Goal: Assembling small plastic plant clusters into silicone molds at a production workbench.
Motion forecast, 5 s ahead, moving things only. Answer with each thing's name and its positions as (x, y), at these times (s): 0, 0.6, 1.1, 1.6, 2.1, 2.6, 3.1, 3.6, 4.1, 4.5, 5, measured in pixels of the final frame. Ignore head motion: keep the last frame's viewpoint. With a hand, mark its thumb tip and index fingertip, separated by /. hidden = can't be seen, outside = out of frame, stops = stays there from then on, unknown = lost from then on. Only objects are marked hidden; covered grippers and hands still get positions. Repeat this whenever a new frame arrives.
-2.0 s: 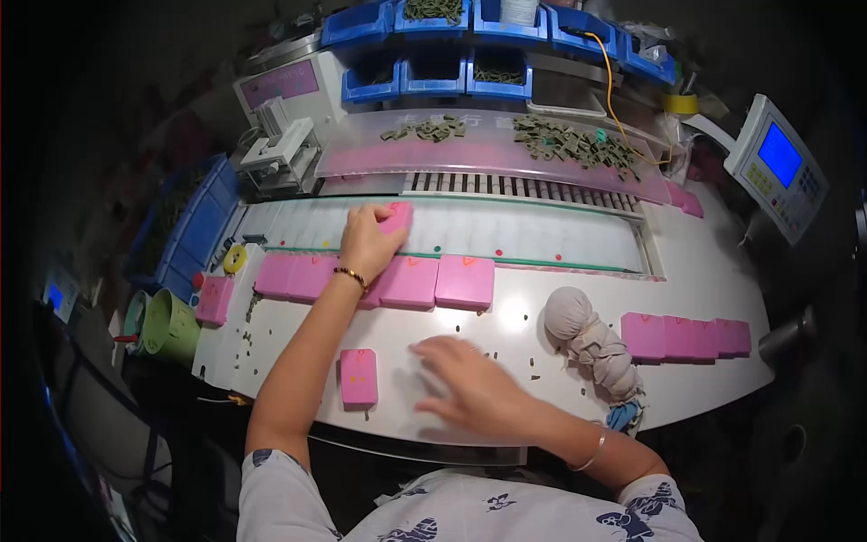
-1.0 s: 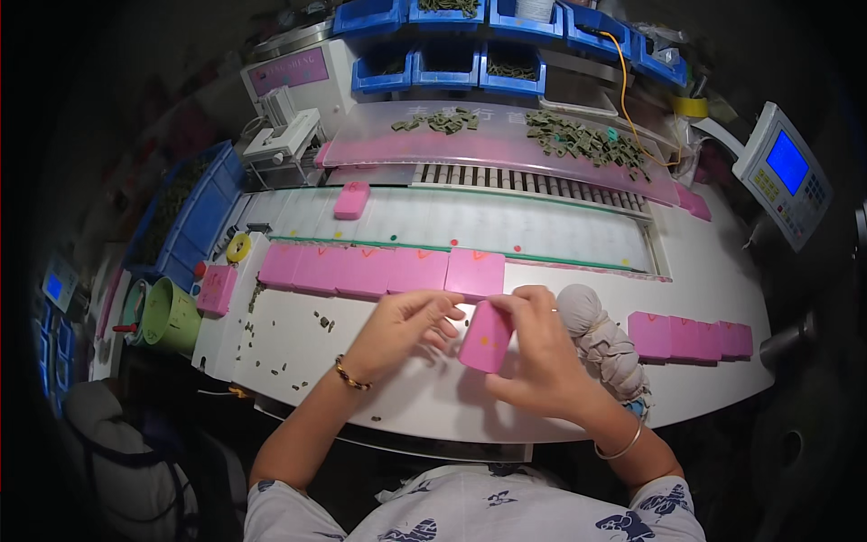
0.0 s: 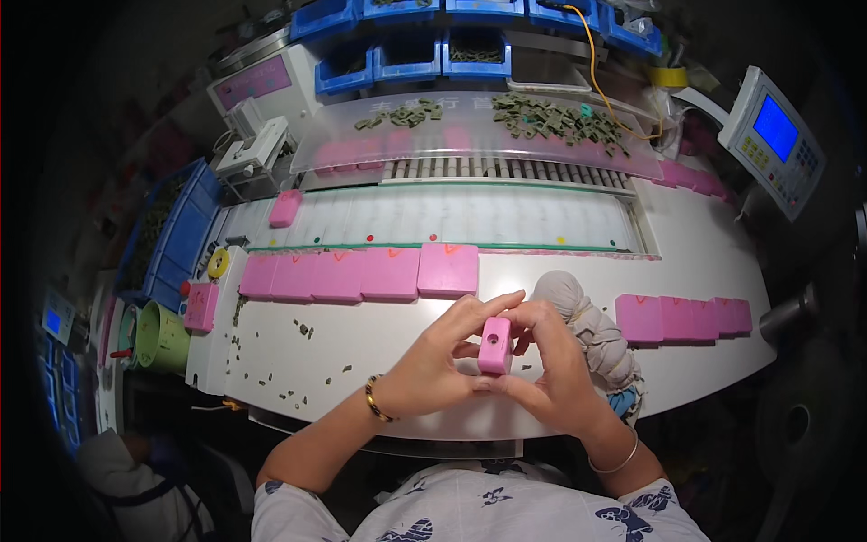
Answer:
small pink silicone ring mold: (496, 346) (517, 321) (463, 361) (467, 354) (451, 341) (461, 399) (465, 401) (483, 395) (470, 374) (427, 371) (444, 124)
green wax ring: hidden hidden (464, 340) (463, 341) (458, 371) (500, 329) (493, 332) (497, 333) (488, 347) (465, 314) hidden
tied cloth powder pouch: (593, 339) (593, 339) (593, 339) (593, 339) (593, 339) (593, 339) (593, 339) (593, 339) (593, 339) (593, 339) (579, 315)
left hand: (508, 391)/(517, 291) (524, 364)/(499, 320) (468, 296)/(477, 302) (453, 296)/(461, 307) (443, 281)/(461, 302) (494, 347)/(503, 345) (496, 347)/(502, 354) (500, 353)/(504, 345) (481, 349)/(495, 334) (453, 321)/(455, 317) (462, 82)/(465, 109)
right hand: (483, 385)/(500, 317) (529, 322)/(518, 281) (472, 381)/(484, 291) (479, 352)/(481, 336) (470, 378)/(467, 369) (510, 373)/(504, 368) (518, 361)/(516, 354) (511, 368)/(518, 359) (519, 329)/(525, 324) (532, 325)/(533, 309) (553, 326)/(560, 299)

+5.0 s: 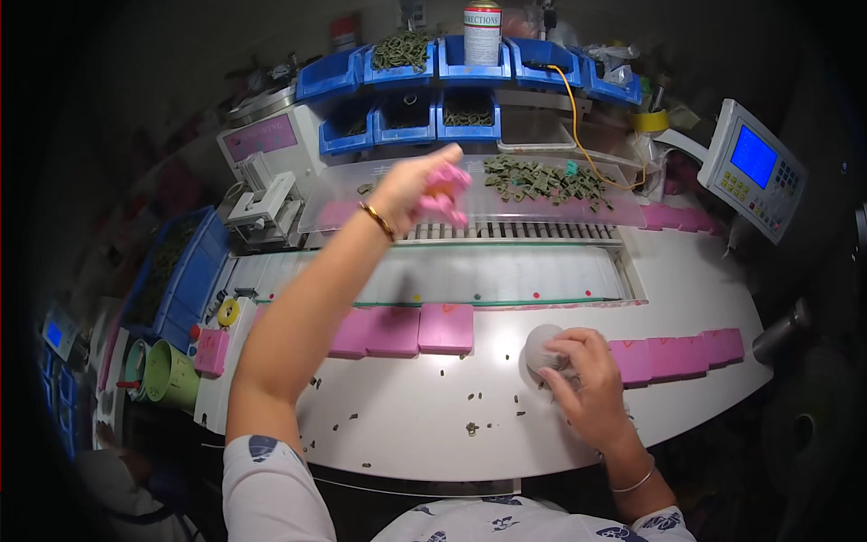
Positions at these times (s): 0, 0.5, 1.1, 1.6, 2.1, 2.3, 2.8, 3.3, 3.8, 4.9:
small pink silicone ring mold: (443, 194) (456, 364) (464, 392) (461, 384) (401, 339) (443, 357) (479, 402) (367, 266) (277, 265) (277, 265)
tied cloth powder pouch: (564, 366) (560, 372) (551, 380) (553, 376) (568, 378) (565, 371) (565, 382) (565, 382) (605, 371) (690, 401)
pink silicone mold block: (630, 360) (630, 360) (630, 360) (630, 360) (630, 360) (630, 360) (630, 360) (630, 360) (630, 360) (498, 440)
pink silicone mold block: (667, 356) (667, 356) (667, 356) (667, 356) (667, 356) (667, 356) (667, 356) (667, 356) (667, 356) (549, 433)
pink silicone mold block: (694, 354) (694, 354) (694, 354) (694, 354) (694, 354) (694, 354) (694, 354) (694, 354) (694, 354) (602, 417)
pink silicone mold block: (715, 348) (715, 348) (715, 348) (715, 348) (715, 348) (715, 348) (715, 348) (715, 348) (715, 348) (646, 393)
pink silicone mold with yellow cavity: (733, 344) (733, 344) (733, 344) (733, 344) (733, 344) (733, 344) (733, 344) (733, 344) (733, 344) (670, 381)
left hand: (459, 149)/(461, 174) (467, 312)/(475, 327) (463, 332)/(484, 341) (447, 338)/(444, 332) (363, 291)/(397, 303) (434, 307)/(456, 323) (471, 430)/(483, 384) (376, 278)/(358, 267) (520, 316)/(507, 274) (542, 487)/(559, 434)
right hand: (546, 374)/(551, 350) (555, 403)/(554, 326) (564, 398)/(534, 362) (559, 400)/(532, 354) (570, 393)/(547, 352) (560, 392)/(553, 341) (503, 412)/(505, 383) (564, 378)/(575, 327) (601, 394)/(613, 352) (684, 386)/(689, 373)

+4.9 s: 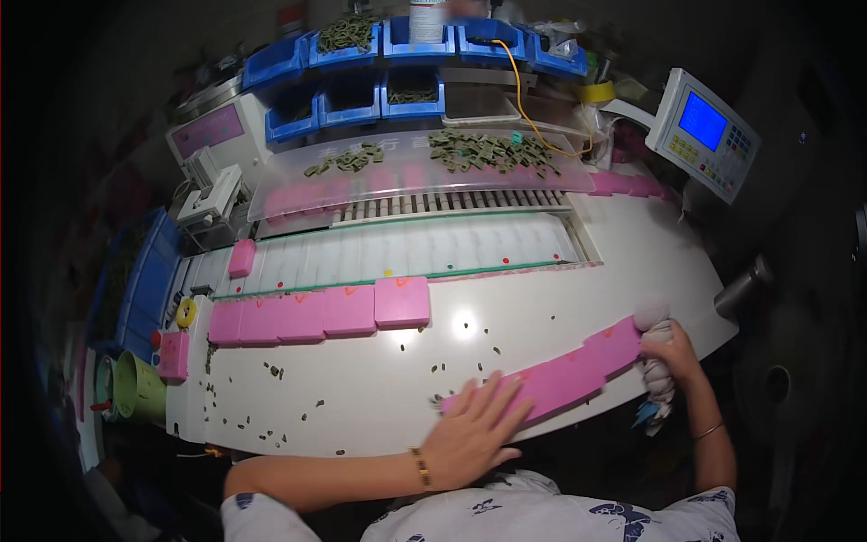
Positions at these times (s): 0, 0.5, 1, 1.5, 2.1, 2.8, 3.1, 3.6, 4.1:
tied cloth powder pouch: (656, 356) (477, 398) (534, 359) (557, 365) stops
pink silicone mold block: (467, 411) (234, 400) (219, 394) stops
pink silicone mold block: (518, 398) (268, 401) (253, 391) stops
pink silicone mold block: (569, 378) (320, 401) (297, 388) stops
pink silicone mold block: (610, 351) (379, 389) (344, 372) stops
pink silicone mold with yellow cavity: (633, 336) (425, 384) hidden hidden hidden hidden hidden hidden hidden
pink silicone mold block: hidden hidden hidden hidden hidden hidden hidden (541, 264) (543, 307)
pink silicone mold block: hidden hidden hidden hidden hidden hidden hidden (595, 256) (595, 301)
pink silicone mold block: hidden hidden hidden hidden (576, 185) (572, 187) (580, 197) (622, 253) (626, 289)
pink silicone mold block: hidden hidden (601, 184) (601, 184) (601, 184) (597, 186) (604, 195) (643, 238) (655, 283)
pink silicone mold block: hidden hidden (621, 185) (621, 185) (621, 185) (615, 184) (623, 191) (660, 236) (673, 279)
pink silicone mold block: hidden hidden (639, 187) (639, 187) (639, 187) (632, 185) (639, 193) (672, 234) (686, 273)
pink silicone mold block: hidden hidden (656, 188) (656, 188) (656, 188) (643, 184) (650, 191) (680, 231) (698, 269)
left hand: (520, 454)/(528, 399) (269, 445)/(269, 408) (355, 374)/(345, 324) (563, 228)/(559, 200) (555, 202)/(546, 175) (562, 198)/(558, 172) (569, 208)/(570, 185) (595, 272)/(590, 237) (549, 328)/(553, 281)
right hand: (647, 343)/(650, 331) (457, 414)/(471, 370) (529, 382)/(540, 342) (647, 248)/(666, 237) (649, 189)/(662, 180) (654, 189)/(653, 182) (658, 194)/(660, 194) (678, 241)/(687, 234) (670, 284)/(682, 274)

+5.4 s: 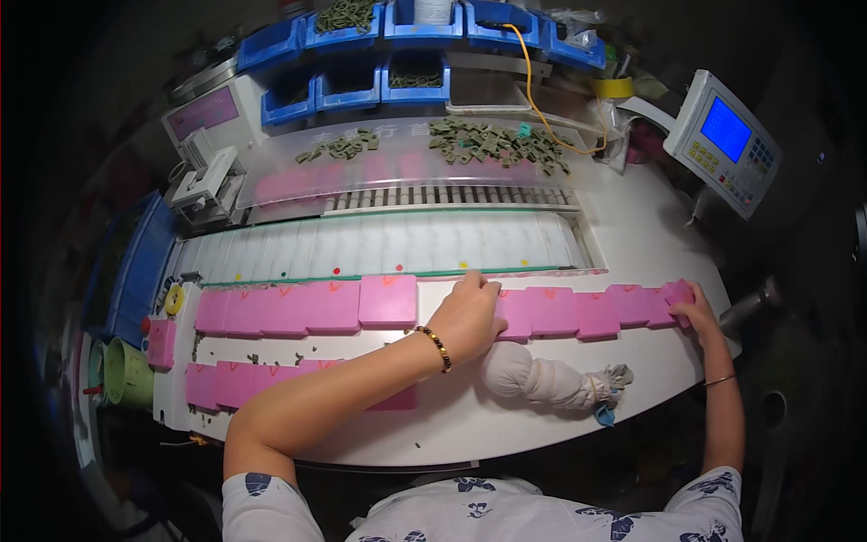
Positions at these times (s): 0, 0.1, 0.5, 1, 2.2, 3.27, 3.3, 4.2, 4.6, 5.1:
pink silicone mold with yellow cavity: (396, 397) (396, 397) (396, 397) hidden (425, 395) (440, 406) (440, 406) (455, 419) (468, 397) (462, 397)
pink silicone mold block: (680, 298) (686, 301) (631, 246) (473, 195) (458, 199) stops
green molded wax cluster: hidden hidden hidden hidden hidden (429, 381) (428, 381) (442, 396) (437, 401) (432, 399)
small pink, yellow and blue mold insert: hidden hidden hidden hidden hidden hidden hidden hidden (404, 409) (389, 397)
left hand: (502, 326)/(496, 289) (504, 325)/(497, 290) (502, 330)/(500, 291) (433, 392)/(439, 354) (419, 417)/(421, 379) (407, 359)/(421, 372) (407, 359)/(423, 371) (413, 364)/(424, 344) (444, 420)/(439, 379) (456, 411)/(447, 397)
right hand: (676, 310)/(684, 285) (679, 313)/(686, 289) (629, 271)/(634, 221) (472, 212)/(481, 174) (455, 417)/(452, 398) (456, 416)/(477, 398) (456, 413)/(474, 388) (458, 422)/(462, 408) (466, 404)/(474, 386) (464, 401)/(473, 384)

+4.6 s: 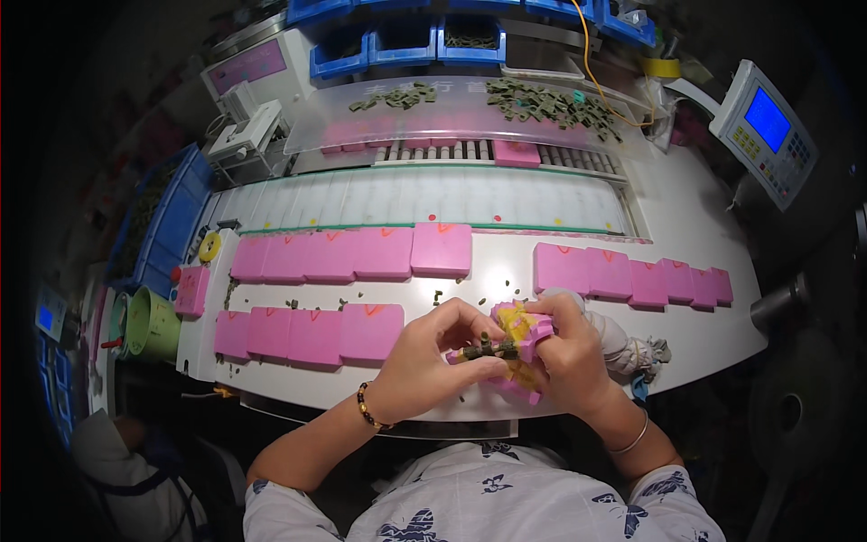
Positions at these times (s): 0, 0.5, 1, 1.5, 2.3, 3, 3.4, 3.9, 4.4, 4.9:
pink silicone mold with yellow cavity: (522, 347) (516, 346) (514, 355) (477, 345) (482, 356) stops
green molded wax cluster: (488, 351) (485, 347) (392, 323) (446, 297) (479, 340) (510, 320) (512, 331) (552, 284) (510, 312) (492, 320)
small pink, yellow and blue mold insert: (455, 356) (442, 342) (428, 328) (413, 312) (449, 318) (482, 322) (485, 328) (429, 293) stops
left hand: (494, 371)/(492, 328) (509, 361)/(500, 347) (409, 303)/(414, 296) (446, 312)/(441, 260) (496, 349)/(499, 329) (483, 335)/(474, 305) (476, 338)/(476, 323) (420, 297)/(417, 290) (489, 327)/(496, 328) (481, 332)/(493, 336)
right hand: (515, 357)/(526, 338) (514, 353)/(524, 336) (514, 345)/(512, 327) (503, 343)/(490, 332) (503, 340)/(511, 333) (503, 332)/(503, 310) (500, 339)/(495, 321) (564, 290)/(548, 258) (524, 321)/(520, 290) (507, 358)/(503, 350)

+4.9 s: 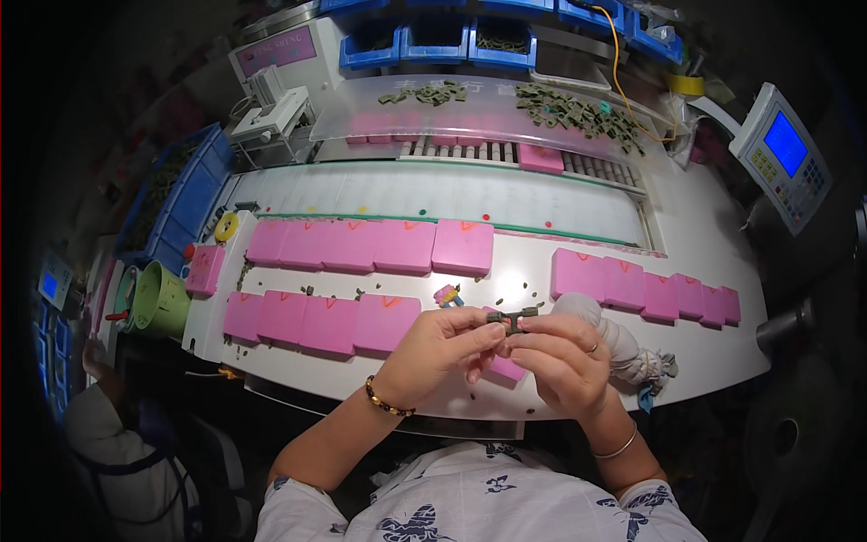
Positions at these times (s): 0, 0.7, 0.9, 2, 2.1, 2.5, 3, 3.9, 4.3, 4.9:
tied cloth powder pouch: (619, 347) (619, 347) (619, 347) (619, 347) (619, 347) (619, 347) (598, 335) (557, 295) (574, 345) (620, 354)
pink silicone mold with yellow cavity: (505, 362) (505, 362) (505, 362) (489, 351) (500, 334) (505, 326) (513, 333) stops
green molded wax cluster: (511, 320) (493, 321) (497, 315) hidden hidden hidden hidden hidden hidden hidden
left hand: (498, 331)/(509, 336) (482, 329)/(496, 314) (483, 330)/(489, 308) (468, 318)/(483, 299) (492, 351)/(507, 324) (492, 385)/(493, 288) (490, 398)/(489, 273) (493, 398)/(474, 262) (494, 401)/(485, 271) (496, 400)/(492, 281)
right hand: (522, 359)/(520, 350) (500, 336)/(505, 310) (502, 329)/(508, 304) (508, 378)/(507, 317) (515, 368)/(513, 327) (501, 382)/(506, 362) (593, 361)/(592, 304) (549, 324)/(506, 295) (569, 381)/(532, 355) (582, 346)/(585, 286)

